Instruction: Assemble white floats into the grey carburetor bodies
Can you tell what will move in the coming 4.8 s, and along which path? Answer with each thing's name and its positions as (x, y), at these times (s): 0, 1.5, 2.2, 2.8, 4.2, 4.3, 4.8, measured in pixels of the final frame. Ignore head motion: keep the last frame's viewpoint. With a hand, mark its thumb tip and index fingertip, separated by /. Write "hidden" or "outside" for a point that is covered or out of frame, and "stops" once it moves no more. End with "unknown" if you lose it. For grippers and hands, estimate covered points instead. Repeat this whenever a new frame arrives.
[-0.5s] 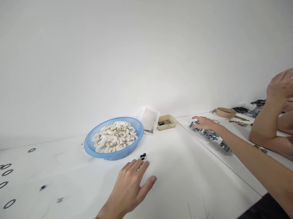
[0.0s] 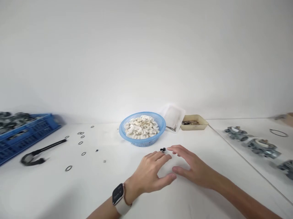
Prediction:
left hand: (174, 173)/(172, 159) (192, 193)/(200, 188) (192, 195)/(201, 188) (195, 201)/(202, 187) (200, 206)/(205, 191) stops
right hand: (172, 170)/(165, 152) (168, 178)/(163, 183) (169, 176)/(162, 182) (170, 178)/(162, 184) (170, 183)/(163, 184) stops

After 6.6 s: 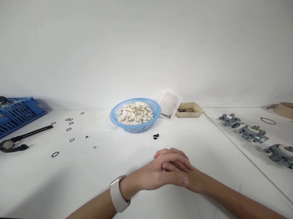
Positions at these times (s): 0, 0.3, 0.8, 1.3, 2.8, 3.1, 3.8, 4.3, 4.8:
left hand: (191, 188)/(196, 175) (190, 190)/(197, 175) (193, 191)/(196, 175) (192, 193)/(196, 174) (195, 194)/(197, 176) stops
right hand: (161, 166)/(152, 168) (160, 169)/(152, 166) (162, 179)/(154, 164) (163, 180)/(153, 162) (163, 179)/(153, 162) (162, 178)/(153, 163) (163, 178)/(154, 163) (161, 177)/(152, 164) (162, 176)/(153, 166)

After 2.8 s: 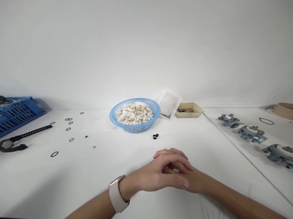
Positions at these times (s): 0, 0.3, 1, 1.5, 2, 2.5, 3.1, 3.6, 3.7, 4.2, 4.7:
right hand: (162, 179)/(153, 162) (161, 178)/(152, 162) (162, 178)/(153, 162) (161, 177)/(152, 163) (161, 176)/(152, 166) (161, 178)/(152, 171) (162, 179)/(151, 163) (161, 178)/(151, 166) (161, 178)/(150, 168) (162, 179)/(151, 172) (162, 178)/(151, 166)

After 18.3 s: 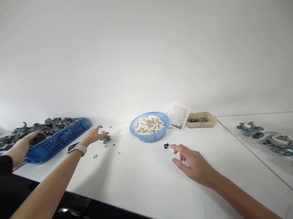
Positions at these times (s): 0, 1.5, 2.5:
grey carburetor body without float: (105, 138) (166, 154) (167, 164)
left hand: (110, 131)/(104, 127) (172, 165)/(168, 147) (175, 177)/(168, 155)
right hand: (176, 159)/(169, 148) (183, 145)/(181, 148) (153, 128)/(150, 127)

